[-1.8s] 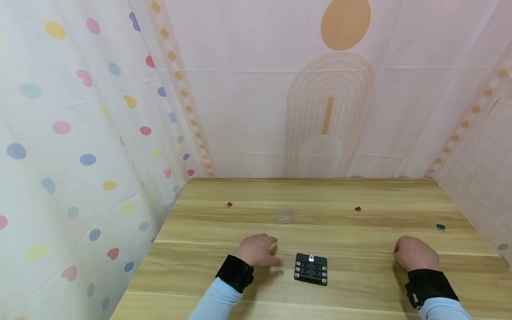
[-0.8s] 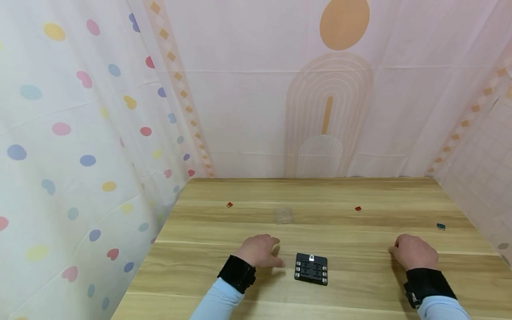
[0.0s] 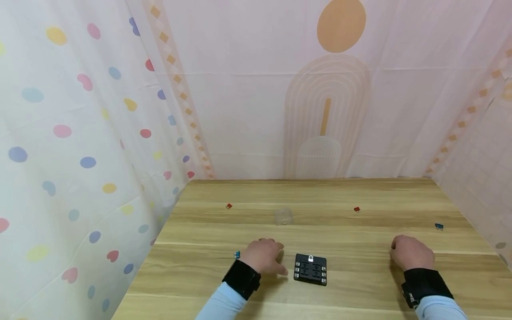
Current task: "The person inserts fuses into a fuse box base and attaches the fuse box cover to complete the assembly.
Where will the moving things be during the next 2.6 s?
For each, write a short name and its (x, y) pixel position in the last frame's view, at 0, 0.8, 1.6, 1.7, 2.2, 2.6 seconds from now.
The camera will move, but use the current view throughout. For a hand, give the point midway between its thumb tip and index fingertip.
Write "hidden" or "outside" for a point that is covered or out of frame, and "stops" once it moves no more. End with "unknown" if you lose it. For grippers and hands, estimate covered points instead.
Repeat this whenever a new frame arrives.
blue blade fuse: hidden (392, 249) hidden hidden hidden (381, 246)
right hand: (379, 250) (378, 249) (380, 252) (380, 252) (375, 250) (367, 247)

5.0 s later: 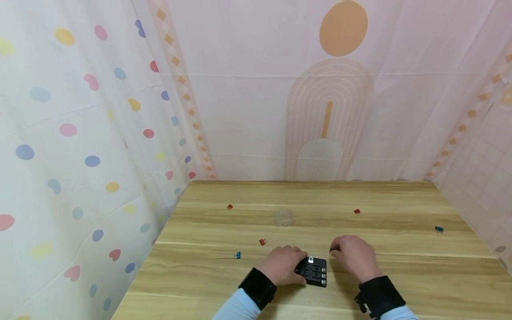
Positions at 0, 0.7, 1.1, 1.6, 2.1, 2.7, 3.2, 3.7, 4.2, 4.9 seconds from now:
right hand: (319, 252) (307, 259) (304, 261) stops

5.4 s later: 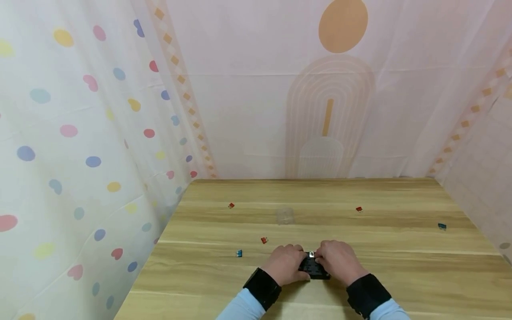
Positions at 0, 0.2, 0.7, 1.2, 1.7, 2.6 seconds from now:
left hand: (295, 268) (295, 268) (294, 267) (288, 264) (285, 263) (284, 262)
right hand: (304, 259) (304, 259) (308, 258) (315, 253) (328, 251) (358, 237)

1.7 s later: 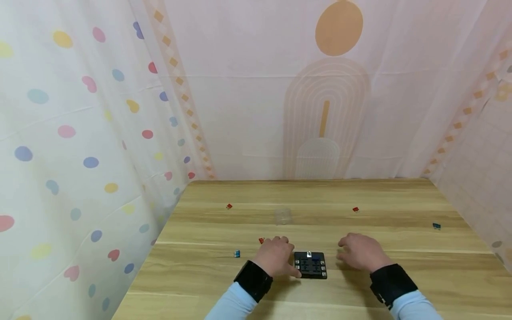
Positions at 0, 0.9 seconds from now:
right hand: (325, 250) (355, 237)

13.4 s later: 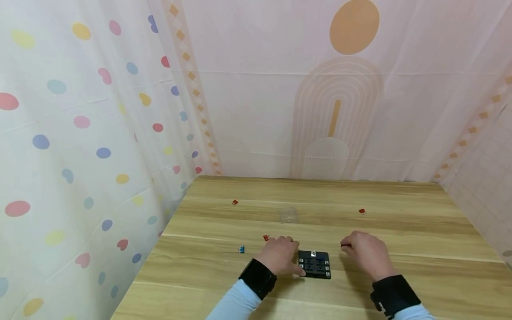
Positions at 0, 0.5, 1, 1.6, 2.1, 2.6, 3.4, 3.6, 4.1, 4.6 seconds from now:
blue blade fuse: (344, 245) (336, 247) (328, 251) hidden hidden hidden hidden hidden hidden hidden
left hand: (288, 259) (291, 261) (296, 264) (297, 268) stops
right hand: (330, 246) (322, 247) (316, 251) (309, 257) (308, 260) stops

